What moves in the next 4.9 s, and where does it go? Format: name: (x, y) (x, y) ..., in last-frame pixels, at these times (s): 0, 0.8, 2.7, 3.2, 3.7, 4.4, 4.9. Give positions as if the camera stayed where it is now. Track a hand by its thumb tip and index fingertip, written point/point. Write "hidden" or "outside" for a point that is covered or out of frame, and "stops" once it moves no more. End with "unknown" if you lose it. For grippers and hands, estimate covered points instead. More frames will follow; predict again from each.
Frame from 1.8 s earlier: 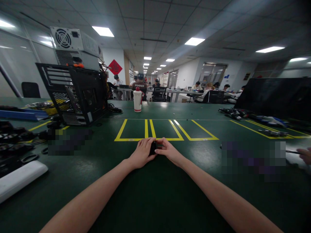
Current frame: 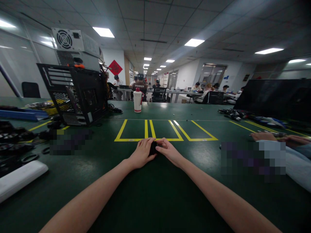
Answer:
left hand: (155, 155)/(157, 140) (154, 147)/(150, 137) unknown

